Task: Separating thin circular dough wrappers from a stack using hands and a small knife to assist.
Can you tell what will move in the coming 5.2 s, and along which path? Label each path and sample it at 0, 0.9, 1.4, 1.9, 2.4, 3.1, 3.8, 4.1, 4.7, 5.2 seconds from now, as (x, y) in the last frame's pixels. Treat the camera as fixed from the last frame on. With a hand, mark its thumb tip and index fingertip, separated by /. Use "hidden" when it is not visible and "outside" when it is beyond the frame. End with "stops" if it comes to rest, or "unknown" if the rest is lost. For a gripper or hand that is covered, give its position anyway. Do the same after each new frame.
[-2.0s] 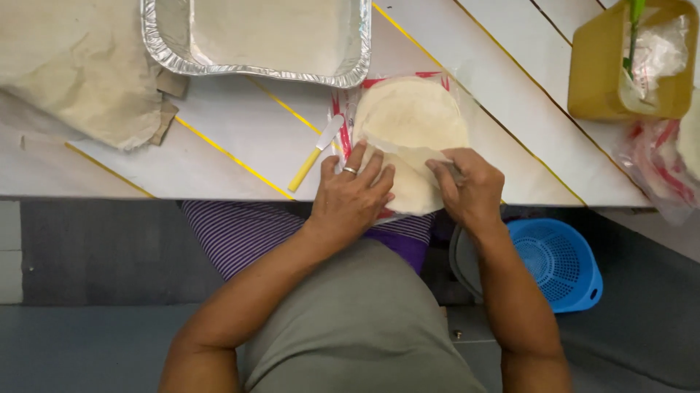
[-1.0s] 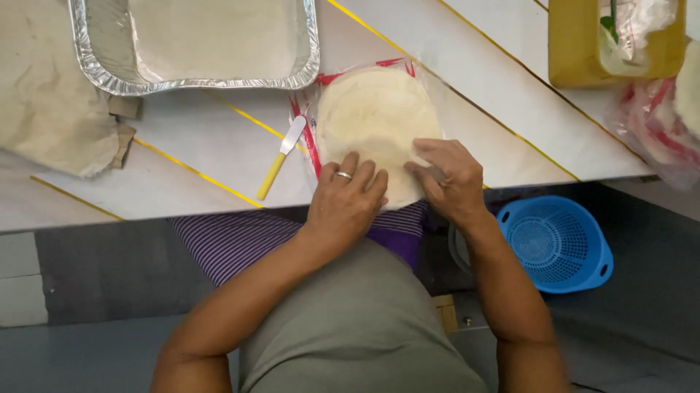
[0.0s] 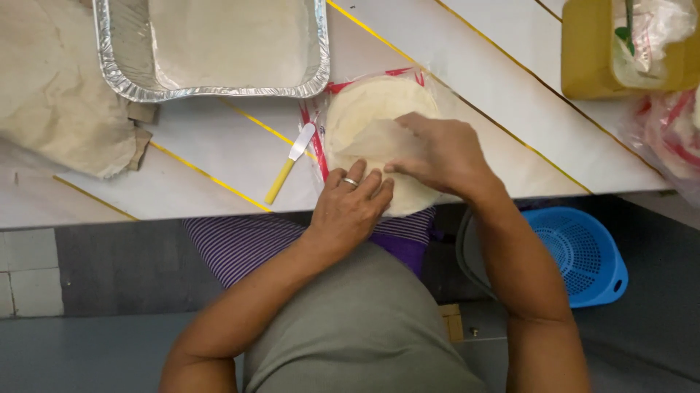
left hand: (390, 198)/(392, 181) (386, 192)/(385, 181) (373, 194)/(363, 157) (370, 192)/(362, 157) (367, 191)/(361, 162) (367, 192)/(362, 163) (369, 191)/(360, 162) (369, 191)/(360, 162) (285, 166)/(274, 163) (282, 171)/(279, 169)
right hand: (390, 166)/(399, 122) (407, 135)/(419, 131) (373, 145)/(368, 101) (359, 138)/(364, 126) (368, 129)/(368, 117) (376, 125)/(380, 113) (381, 116)/(386, 111) (380, 117)/(387, 112) (379, 123)/(386, 119) (377, 124)/(385, 120)

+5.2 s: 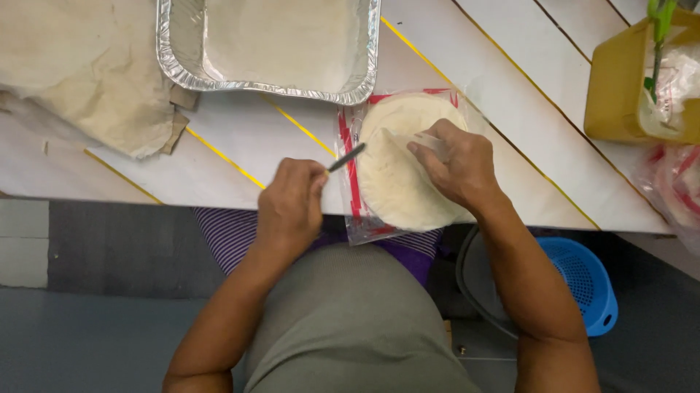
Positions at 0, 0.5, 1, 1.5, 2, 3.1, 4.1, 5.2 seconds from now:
small yellow-handled knife: (327, 171) (356, 164) (353, 151) (354, 148) (355, 146) (345, 134) (352, 151) (354, 161)
left hand: (324, 177)/(320, 174) (360, 168)/(361, 164) (359, 154)/(360, 150) (361, 149)/(357, 145) (364, 143)/(360, 143) (354, 138)/(344, 133) (357, 156)/(354, 158) (360, 162)/(352, 169)
right hand: (417, 142)/(425, 139) (419, 144)/(423, 141) (415, 148)/(418, 144) (407, 152)/(418, 144) (397, 153)/(404, 144) (402, 148)/(412, 147) (430, 138)/(434, 145) (420, 137)/(430, 145)

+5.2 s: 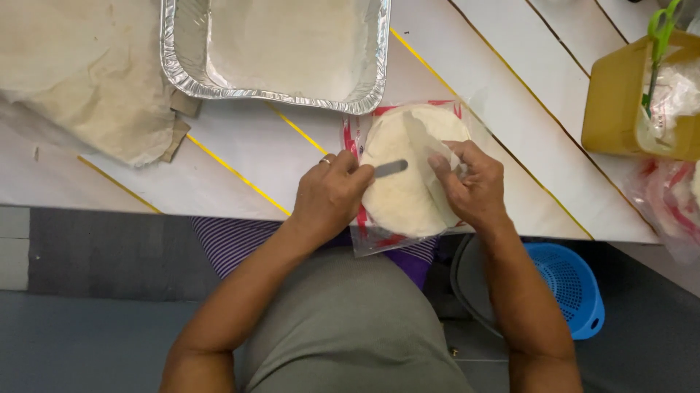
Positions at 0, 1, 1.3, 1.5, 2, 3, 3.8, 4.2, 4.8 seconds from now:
small yellow-handled knife: (364, 175) (327, 161) (332, 161) (332, 161) (327, 168) stops
left hand: (369, 174)/(360, 181) (375, 159)/(359, 143) (366, 150)/(358, 154) (359, 151)/(350, 159) (285, 139)/(283, 141) (425, 194)/(414, 184) (422, 203)/(414, 185) (421, 203)/(416, 178) (422, 203)/(417, 177)
right hand: (432, 151)/(441, 159) (425, 174)/(427, 170) (439, 169)/(441, 166) (443, 164)/(445, 161) (439, 161)/(443, 164) (441, 157)/(447, 156) (423, 161)/(439, 144) (435, 146)/(449, 151) (432, 165)/(460, 155)

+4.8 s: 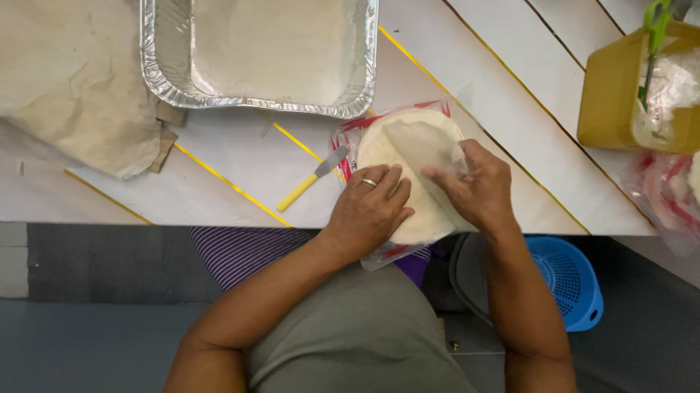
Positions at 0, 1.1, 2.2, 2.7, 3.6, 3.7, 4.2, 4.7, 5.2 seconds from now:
single thin dough wrapper: (431, 156) (440, 151) (445, 161) (440, 157) (444, 158) (444, 158) (448, 161) (447, 163) (452, 164)
left hand: (415, 206)/(409, 181) (414, 207)/(412, 183) (414, 207)/(408, 182) (413, 207)/(407, 184) (410, 207)/(407, 184) (411, 207)/(407, 185) (414, 198)/(409, 167) stops
right hand: (424, 168)/(451, 157) (454, 164)/(468, 144) (417, 164)/(419, 122) (415, 161)/(418, 127) (439, 147)/(459, 123) (442, 147)/(459, 125) (434, 151)/(449, 126) (442, 138)/(456, 133) (453, 139)/(468, 138)

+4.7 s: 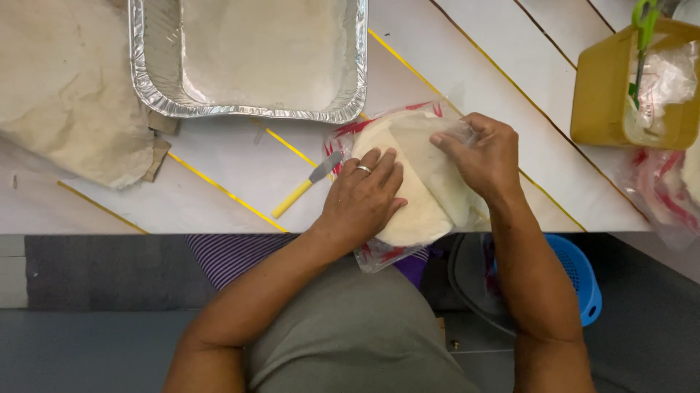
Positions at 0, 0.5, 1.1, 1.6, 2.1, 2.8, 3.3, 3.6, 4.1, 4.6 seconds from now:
single thin dough wrapper: (441, 164) (447, 165) (454, 165) (460, 165) (466, 165) (484, 163) (492, 159) (500, 159) (513, 160) (521, 162)
right hand: (435, 139)/(450, 134) (447, 140)/(461, 139) (460, 143)/(472, 145) (468, 143)/(481, 147) (481, 144)/(494, 149) (514, 144)/(526, 149) (524, 140)/(536, 146) (538, 138)/(551, 145) (554, 141)/(568, 147) (558, 144)/(572, 153)

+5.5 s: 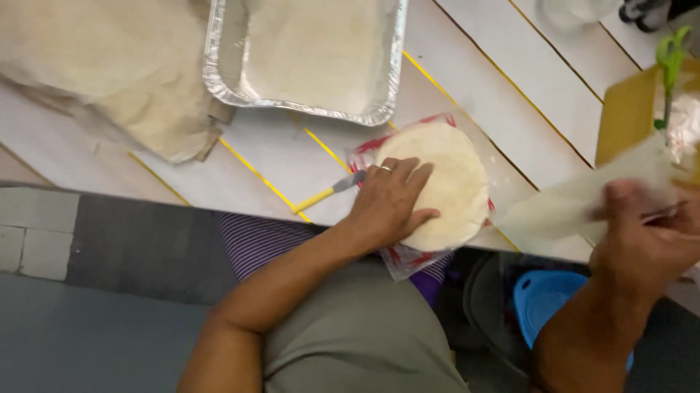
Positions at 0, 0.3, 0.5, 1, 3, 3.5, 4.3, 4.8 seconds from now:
single thin dough wrapper: (585, 196) (461, 198) (432, 183) (353, 156) hidden hidden outside outside
left hand: (437, 215)/(429, 166) (421, 227)/(426, 152) (403, 192)/(404, 184) (328, 144)/(324, 137) unknown
right hand: (618, 180)/(640, 192) (501, 205)/(521, 195) (464, 172)/(478, 176) (409, 176)/(417, 156) (401, 178)/(410, 161) (402, 179)/(410, 161) (407, 188)/(414, 170) (407, 189)/(414, 170)

